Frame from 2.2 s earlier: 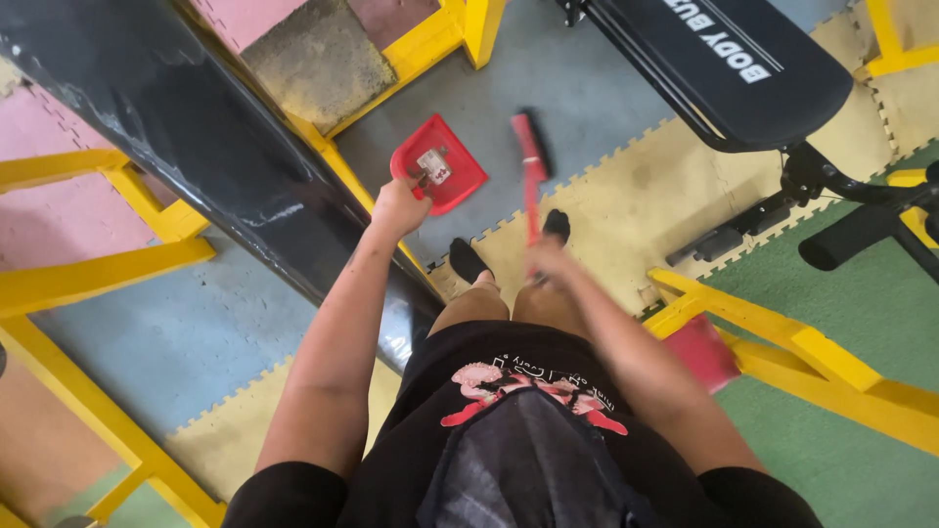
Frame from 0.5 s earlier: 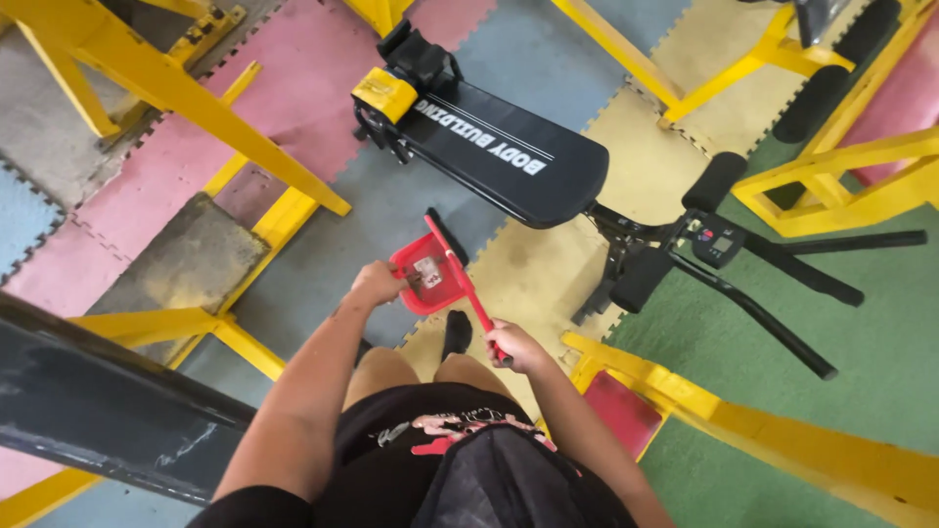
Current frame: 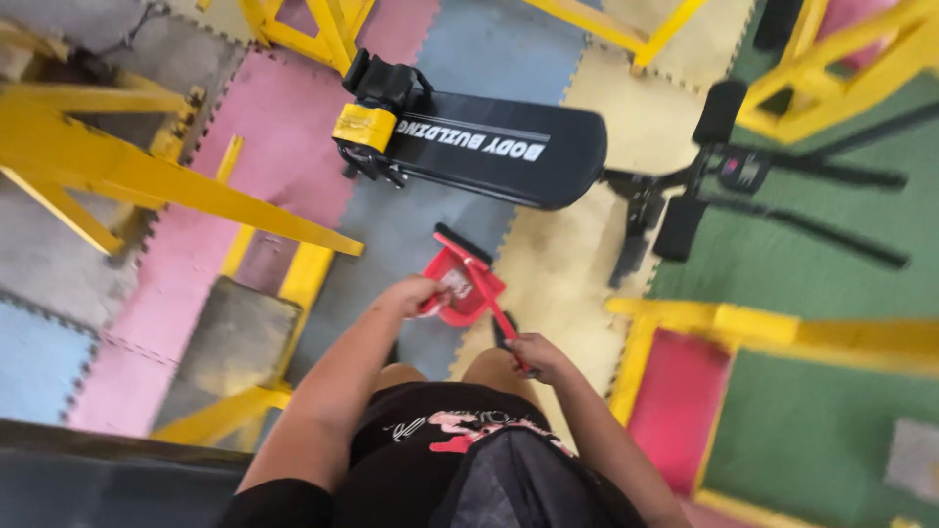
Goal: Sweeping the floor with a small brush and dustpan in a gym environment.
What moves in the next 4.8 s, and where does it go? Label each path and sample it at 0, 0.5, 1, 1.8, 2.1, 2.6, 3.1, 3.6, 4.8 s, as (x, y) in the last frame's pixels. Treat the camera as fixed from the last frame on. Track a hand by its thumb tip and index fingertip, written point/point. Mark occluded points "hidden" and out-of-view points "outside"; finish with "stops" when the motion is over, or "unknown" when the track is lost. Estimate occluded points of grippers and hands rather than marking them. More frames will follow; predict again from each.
red long-handled dustpan: (462, 286) (429, 281) (441, 277) (451, 268) (449, 266) (445, 264) (434, 269) (423, 265) (446, 259)
red broom with black bristles: (483, 287) (483, 297) (541, 342) (578, 375) (463, 314) (569, 314) (461, 300) (450, 304) (504, 294)
left hand: (449, 288)/(445, 297) (417, 290)/(418, 294) (421, 291)/(414, 300) (428, 286)/(418, 295) (429, 286)/(419, 292) (413, 287)/(410, 293) (404, 293)/(397, 299) (346, 281)/(338, 290) (354, 393)/(354, 397)
right hand: (506, 341)/(507, 347) (501, 383)/(496, 381) (509, 388)/(511, 388) (543, 411)/(545, 410) (434, 385)/(436, 378) (547, 381)/(553, 372) (451, 394)/(461, 366) (465, 427)/(477, 385) (605, 460)/(593, 399)

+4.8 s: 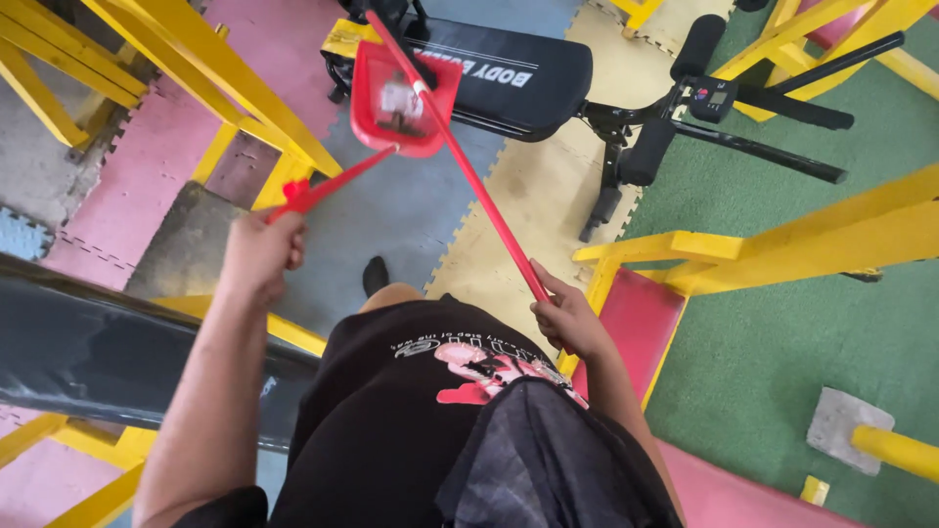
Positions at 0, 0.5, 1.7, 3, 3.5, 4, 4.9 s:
red long-handled dustpan: (402, 100) (464, 5) outside outside outside outside outside
red broom with black bristles: (455, 147) (505, 107) outside (696, 1) outside outside outside
left hand: (302, 219)/(302, 224) (362, 123)/(361, 131) outside outside outside outside outside
right hand: (533, 308)/(529, 261) (543, 280)/(550, 231) (587, 34)/(581, 30) (669, 32)/(669, 30) outside (643, 2)/(648, 2) outside

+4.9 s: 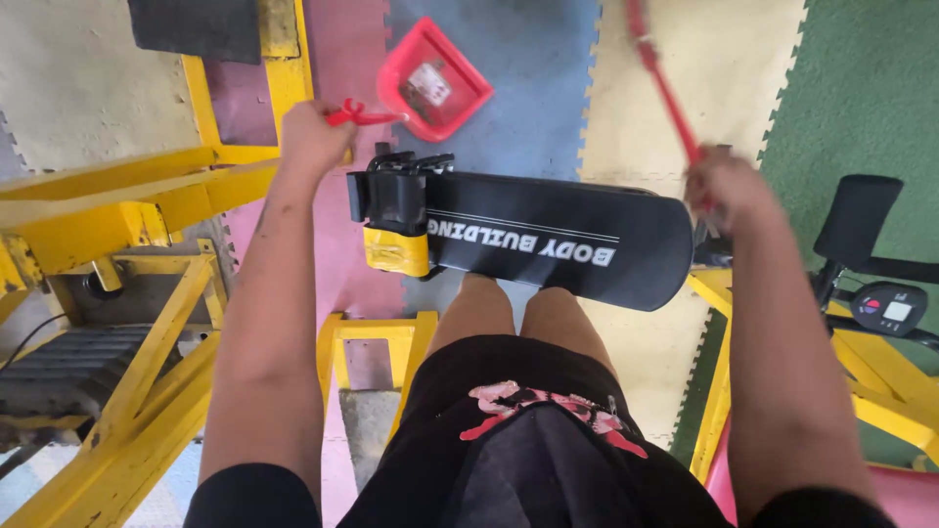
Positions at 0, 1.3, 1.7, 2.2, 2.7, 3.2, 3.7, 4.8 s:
red long-handled dustpan: (433, 82) (466, 95) (483, 114) (564, 117) (661, 140) (674, 160) (714, 163) outside
red broom with black bristles: (662, 88) (693, 152) (511, 161) (648, 191) (757, 217) (744, 228) (774, 249) (801, 110)
left hand: (352, 121)/(338, 115) (400, 129)/(393, 103) (437, 125)/(421, 113) (460, 141)/(451, 122) (571, 179)/(562, 153) (610, 196)/(599, 172) (649, 196)/(641, 168) outside
right hand: (689, 167)/(686, 162) (673, 201)/(676, 202) (504, 257)/(512, 228) (641, 296)/(642, 269) (725, 298)/(729, 282) (719, 322)/(719, 297) (732, 337)/(734, 310) (760, 174)/(759, 179)

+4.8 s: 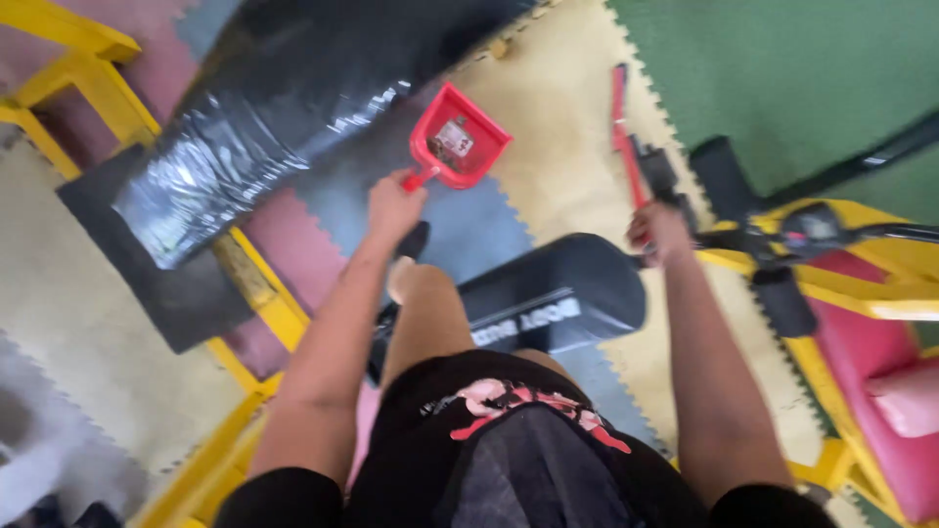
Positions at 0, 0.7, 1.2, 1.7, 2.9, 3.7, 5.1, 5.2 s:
red long-handled dustpan: (458, 138) (418, 111) (420, 121) (438, 128) (556, 103) (545, 113) (535, 112) (530, 118)
red broom with black bristles: (627, 154) (439, 157) (432, 157) (452, 169) (571, 162) (569, 121) (647, 117) (646, 131)
left hand: (420, 188)/(409, 169) (407, 134)/(404, 125) (405, 146)/(404, 143) (416, 154)/(413, 144) (532, 136)/(521, 137) (520, 145)/(511, 144) (515, 143)/(502, 149) (513, 147)/(501, 152)
right hand: (636, 213)/(636, 218) (465, 247)/(470, 225) (425, 223)/(425, 209) (464, 239)/(466, 242) (580, 254)/(587, 234) (564, 228)/(575, 200) (633, 213)/(633, 197) (621, 204)/(619, 193)

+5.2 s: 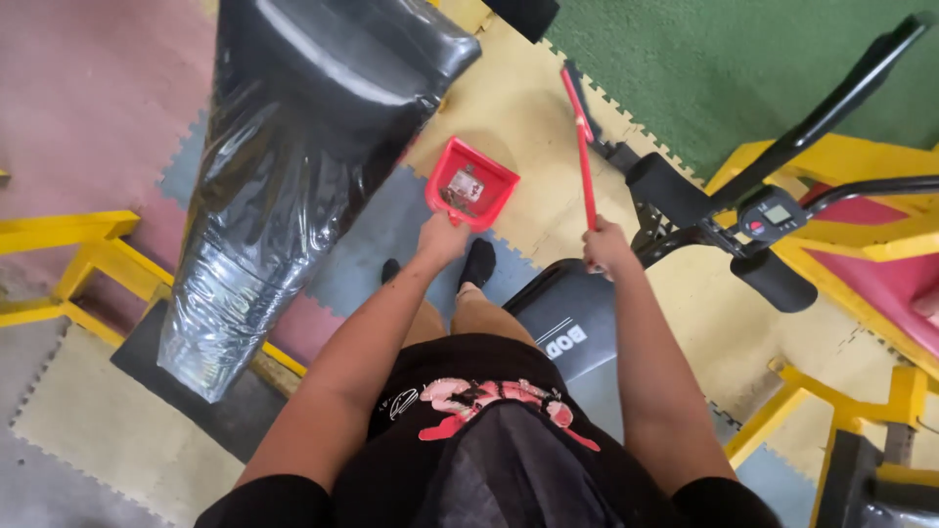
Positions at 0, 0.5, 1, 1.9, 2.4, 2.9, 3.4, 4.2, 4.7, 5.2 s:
red long-handled dustpan: (471, 185) (432, 199) (356, 241) (372, 254) (449, 198) (527, 101) outside outside outside outside
red broom with black bristles: (584, 158) (480, 226) (481, 257) (385, 294) (484, 244) (584, 152) (646, 65) outside outside (782, 49)
left hand: (464, 218)/(456, 222) (417, 242)/(416, 235) (347, 268)/(345, 255) (344, 278)/(345, 279) (403, 236)/(409, 227) (471, 177)/(470, 158) (540, 76)/(539, 55) outside outside outside
right hand: (583, 235)/(580, 221) (529, 321)/(528, 291) (471, 312)/(469, 315) (401, 366)/(399, 370) (499, 310)/(496, 312) (585, 253)/(579, 234) (641, 169)/(633, 157) (688, 50)/(683, 45) (751, 47)/(747, 51) (733, 76)/(735, 74)

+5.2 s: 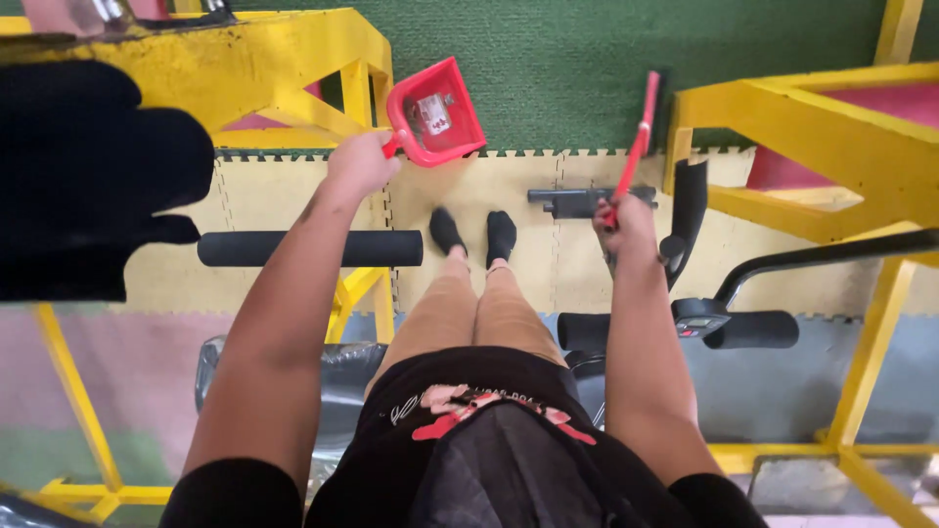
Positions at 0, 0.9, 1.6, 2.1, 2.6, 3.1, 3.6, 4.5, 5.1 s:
red long-handled dustpan: (436, 113) (407, 82) (401, 75) (393, 74) (384, 88) outside outside outside outside
red broom with black bristles: (637, 150) (592, 118) (517, 100) (458, 128) (446, 55) outside outside outside outside
left hand: (398, 163)/(395, 146) (390, 110)/(387, 108) (391, 101)/(388, 101) (391, 104)/(387, 103) (367, 125)/(362, 123) (372, 82)/(370, 76) outside outside outside
right hand: (611, 197)/(611, 196) (585, 208)/(588, 201) (569, 188)/(568, 179) (460, 204)/(456, 198) (497, 135)/(506, 138) outside outside outside outside

